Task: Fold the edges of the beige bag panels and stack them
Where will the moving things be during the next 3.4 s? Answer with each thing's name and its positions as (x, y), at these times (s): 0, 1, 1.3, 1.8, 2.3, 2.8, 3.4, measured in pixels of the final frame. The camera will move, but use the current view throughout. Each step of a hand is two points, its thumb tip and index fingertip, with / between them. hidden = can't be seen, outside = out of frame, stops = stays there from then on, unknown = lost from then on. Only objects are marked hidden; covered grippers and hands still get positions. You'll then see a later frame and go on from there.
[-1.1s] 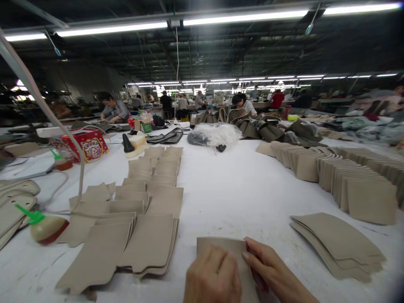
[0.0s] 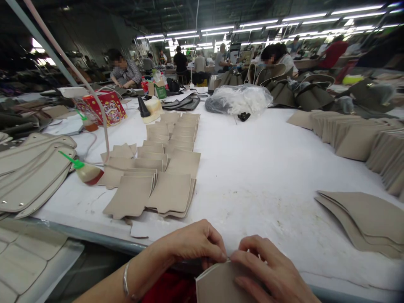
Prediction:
beige bag panel: (224, 286) (223, 297) (225, 300) outside outside outside outside
left hand: (224, 262)/(223, 265) (225, 268)/(223, 273) (221, 261)/(225, 268) (233, 277)/(227, 291) (211, 296)/outside outside (223, 302)/outside
right hand: (246, 270)/(231, 261) (236, 268)/(234, 276) (237, 282)/(245, 298) unknown

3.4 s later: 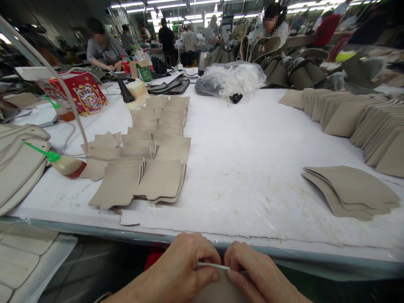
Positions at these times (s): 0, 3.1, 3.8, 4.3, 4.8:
beige bag panel: (220, 288) (356, 181) stops
beige bag panel: (160, 178) (235, 224) (215, 254) (212, 261) (212, 268)
left hand: (213, 274)/(224, 276) (233, 229)/(238, 223) (215, 234)/(216, 239) (212, 237)/(216, 241) (209, 240)/(212, 247)
right hand: (233, 268)/(237, 283) (239, 206)/(241, 212) (230, 233)/(226, 238) (224, 234)/(224, 245) (218, 236)/(221, 244)

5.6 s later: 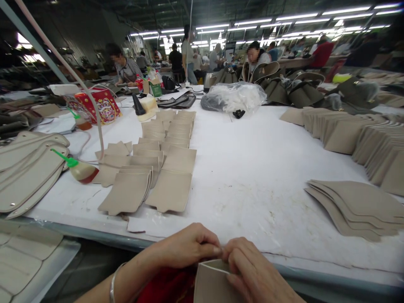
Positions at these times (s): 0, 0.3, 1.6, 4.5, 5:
beige bag panel: (215, 284) (214, 290) (225, 302) (350, 195) (350, 195)
beige bag panel: (170, 191) (170, 191) (170, 191) (246, 214) hidden
left hand: (220, 253)/(220, 269) (202, 278)/(205, 281) (218, 280)/(227, 296) unknown
right hand: (236, 269)/(237, 281) (232, 267)/(224, 274) (238, 282)/(234, 285) (250, 223)/(245, 210) unknown

